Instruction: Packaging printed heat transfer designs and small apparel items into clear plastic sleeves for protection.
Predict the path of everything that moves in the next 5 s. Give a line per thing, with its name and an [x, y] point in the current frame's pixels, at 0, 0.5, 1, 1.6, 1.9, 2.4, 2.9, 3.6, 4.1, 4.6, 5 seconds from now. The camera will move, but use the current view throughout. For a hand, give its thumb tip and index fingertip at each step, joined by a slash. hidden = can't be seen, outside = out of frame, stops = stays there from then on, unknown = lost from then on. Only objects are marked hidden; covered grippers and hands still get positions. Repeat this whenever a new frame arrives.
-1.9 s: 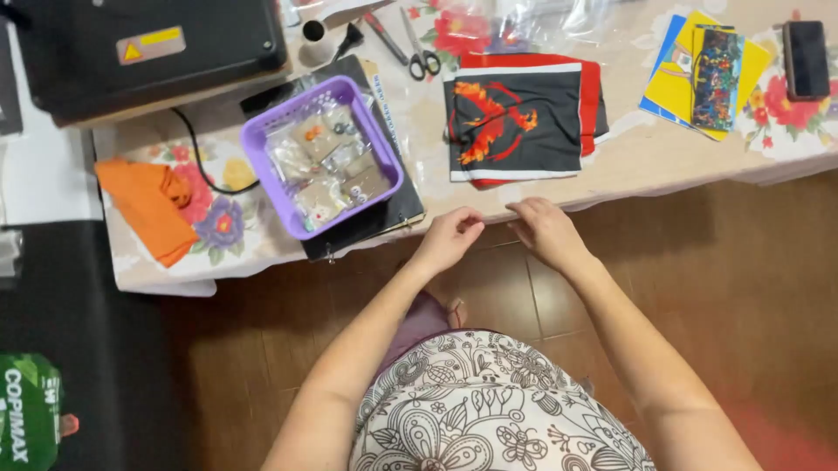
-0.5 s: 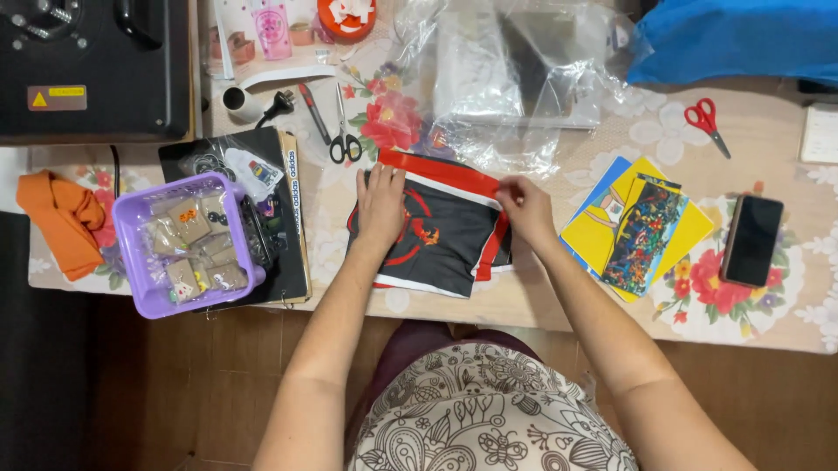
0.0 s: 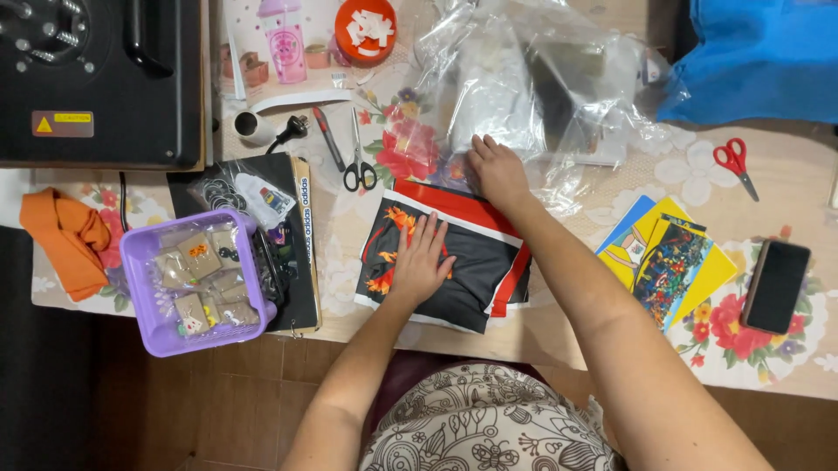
black fabric with phoenix print: [448, 266] [448, 266] [448, 266] [448, 266] [448, 266] [440, 270] [437, 290] outside [526, 369] [504, 358] [496, 321]
clear plastic sleeve: [495, 111] [496, 99] [481, 132] [461, 239] [463, 243] [425, 231] [381, 218] [462, 283] [540, 250] [540, 232] [510, 168]
left hand: [456, 257]/[447, 222] [458, 258]/[450, 223] [351, 186]/[396, 179] [437, 237]/[418, 222] [429, 208]/[422, 188] [380, 239]/[383, 230] [329, 223]/[370, 203] outside/[551, 388] [514, 392]/[515, 397] outside/[499, 459] [291, 332]/[305, 286]
right hand: [472, 168]/[469, 152] [461, 178]/[473, 129] [482, 191]/[468, 183] [522, 259]/[542, 241] [537, 262]/[535, 260] [506, 260]/[521, 252] [496, 270]/[501, 266] [512, 406]/[514, 398] [538, 338]/[552, 323] [603, 274]/[583, 236] [714, 263]/[695, 221]

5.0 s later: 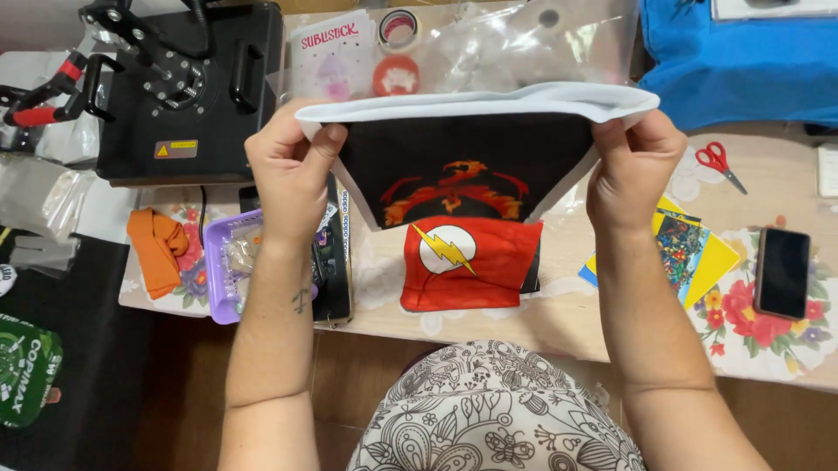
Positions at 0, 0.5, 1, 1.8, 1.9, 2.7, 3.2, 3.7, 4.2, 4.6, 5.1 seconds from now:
black fabric with phoenix print: [465, 157] [489, 144] [517, 122] [548, 109] [552, 110] [480, 205] [466, 234] [470, 230] [470, 230] [482, 208] [583, 208]
clear plastic sleeve: [471, 72] [499, 64] [540, 62] [579, 57] [583, 56] [489, 173] [470, 221] [467, 226] [467, 226] [467, 226] [473, 221]
left hand: [341, 122]/[348, 117] [371, 100]/[364, 97] [408, 83]/outside [445, 83]/outside [438, 75]/[393, 19] [377, 199]/[360, 142] [416, 178]/[400, 148] [420, 281]/[405, 257] [407, 268]/[403, 265] [488, 267]/[483, 261] [424, 268]/[393, 248]
right hand: [605, 115]/[600, 106] [635, 93]/[644, 89] [680, 78]/[684, 86] [754, 51]/[763, 90] [747, 51]/[759, 82] [600, 203]/[609, 204] [532, 191]/[539, 196] [502, 294]/[510, 282] [507, 287]/[517, 288] [493, 257]/[488, 251] [621, 205]/[629, 200]

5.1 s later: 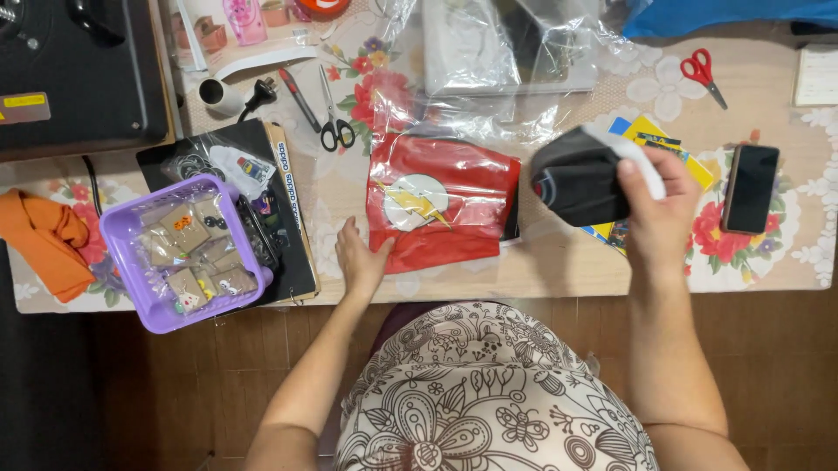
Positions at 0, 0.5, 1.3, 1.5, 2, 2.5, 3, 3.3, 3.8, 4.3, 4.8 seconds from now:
black fabric with phoenix print: [589, 177] [604, 182] [609, 175] [607, 162] [616, 182] [553, 167] [523, 217] [525, 219] [556, 210] [582, 247] [503, 182]
clear plastic sleeve: [439, 170] [438, 195] [438, 205] [439, 204] [442, 199] [437, 205] [437, 207] [435, 200] [441, 195] [436, 194] [424, 189]
left hand: [391, 238]/[351, 218] [388, 268]/[383, 272] [388, 264]/[379, 265] [380, 255]/[388, 266] [388, 282]/[408, 256] [422, 287]/[419, 284] [420, 286]/[424, 285] [421, 284]/[424, 284] [445, 270]/[451, 266] [430, 293]/[444, 265] [429, 289]/[437, 273]
right hand: [627, 163]/[633, 154] [656, 157]/[660, 150] [652, 150]/[654, 140] [645, 146]/[649, 138] [649, 149]/[651, 144] [613, 196]/[615, 188] [567, 242]/[568, 201] [514, 231]/[513, 195] [560, 197]/[561, 180] [587, 202]/[562, 219] [481, 157]/[497, 160]

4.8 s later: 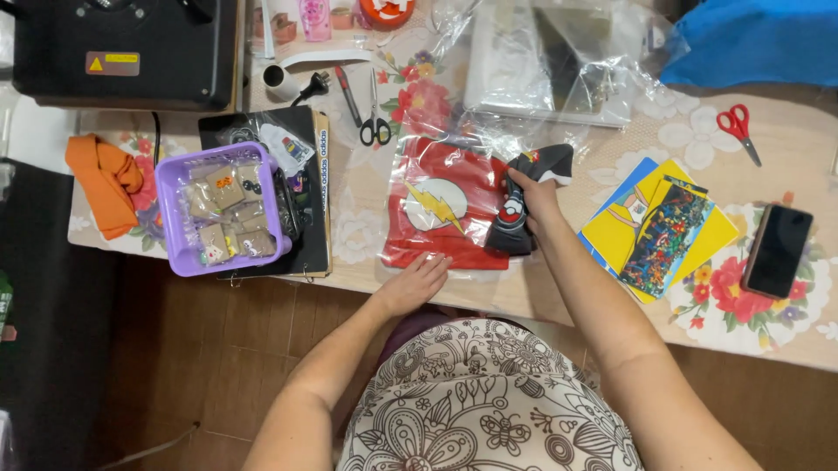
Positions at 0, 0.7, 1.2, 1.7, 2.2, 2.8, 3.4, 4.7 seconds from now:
black fabric with phoenix print: [524, 196] [522, 92] [582, 194] [572, 210] [502, 208] [465, 240] [463, 241] [490, 239]
clear plastic sleeve: [448, 194] [423, 150] [445, 161] [440, 154] [423, 157] [428, 153] [421, 156] [433, 155]
left hand: [435, 286]/[445, 272] [471, 215]/[466, 183] [487, 220]/[488, 216] [476, 219]/[487, 208] [470, 208]/[478, 208] [475, 214]/[477, 209] [480, 228]/[477, 222] [460, 231]/[463, 217]
right hand: [506, 168]/[522, 175] [528, 47]/[525, 48] [638, 159]/[588, 144] [567, 194]/[562, 189] [477, 215]/[487, 200] [477, 227]/[466, 206] [482, 236]/[466, 223] [495, 234]/[487, 206]

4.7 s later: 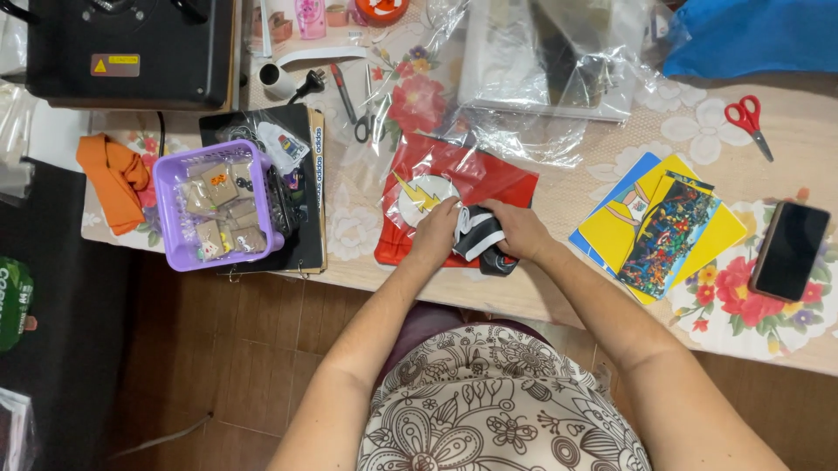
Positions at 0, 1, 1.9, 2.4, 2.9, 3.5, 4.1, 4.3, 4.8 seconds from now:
black fabric with phoenix print: [481, 235] [455, 161] [421, 136] [426, 145] [427, 139] [427, 139] [416, 153] [417, 154] [445, 174]
clear plastic sleeve: [426, 150] [442, 158] [439, 152] [430, 152] [437, 145] [428, 146] [413, 158] [414, 158] [441, 164]
left hand: [453, 227]/[457, 213] [456, 240]/[482, 222] [449, 227]/[451, 222] [474, 248]/[451, 214] [471, 213]/[476, 176] [479, 180]/[472, 178] [430, 203]/[438, 190] [432, 215]/[441, 202] [429, 218]/[427, 216]
right hand: [488, 230]/[479, 202] [441, 154]/[471, 138] [440, 187]/[436, 155] [460, 315]/[463, 308] [526, 414]/[547, 392] [478, 204]/[474, 179] [429, 217]/[422, 177] [436, 198]/[430, 166] [472, 219]/[484, 202]

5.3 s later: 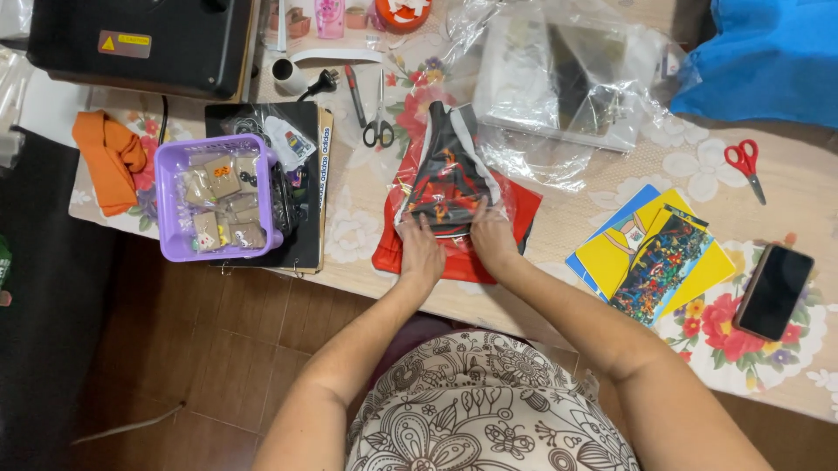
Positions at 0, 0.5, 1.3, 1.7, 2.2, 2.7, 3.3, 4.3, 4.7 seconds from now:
black fabric with phoenix print: [448, 177] [446, 177] [447, 177] [458, 150] [482, 115] [485, 94] [535, 150] [465, 151] [457, 150]
clear plastic sleeve: [448, 167] [446, 171] [447, 173] [458, 148] [482, 115] [485, 97] [524, 140] [468, 138] [457, 141]
left hand: [443, 243]/[421, 217] [415, 243]/[391, 213] [402, 225]/[396, 216] [381, 170]/[365, 135] [360, 105]/[365, 93] [358, 83]/[353, 64] [435, 125]/[432, 110] [408, 120]/[415, 95] [396, 117]/[398, 107]
right hand: [486, 220]/[484, 199] [489, 246]/[518, 202] [502, 203]/[501, 199] [542, 130]/[541, 122] [621, 42]/[616, 22] [607, 65]/[610, 33] [577, 45]/[639, 63] [534, 150]/[530, 159] [495, 134]/[500, 121]

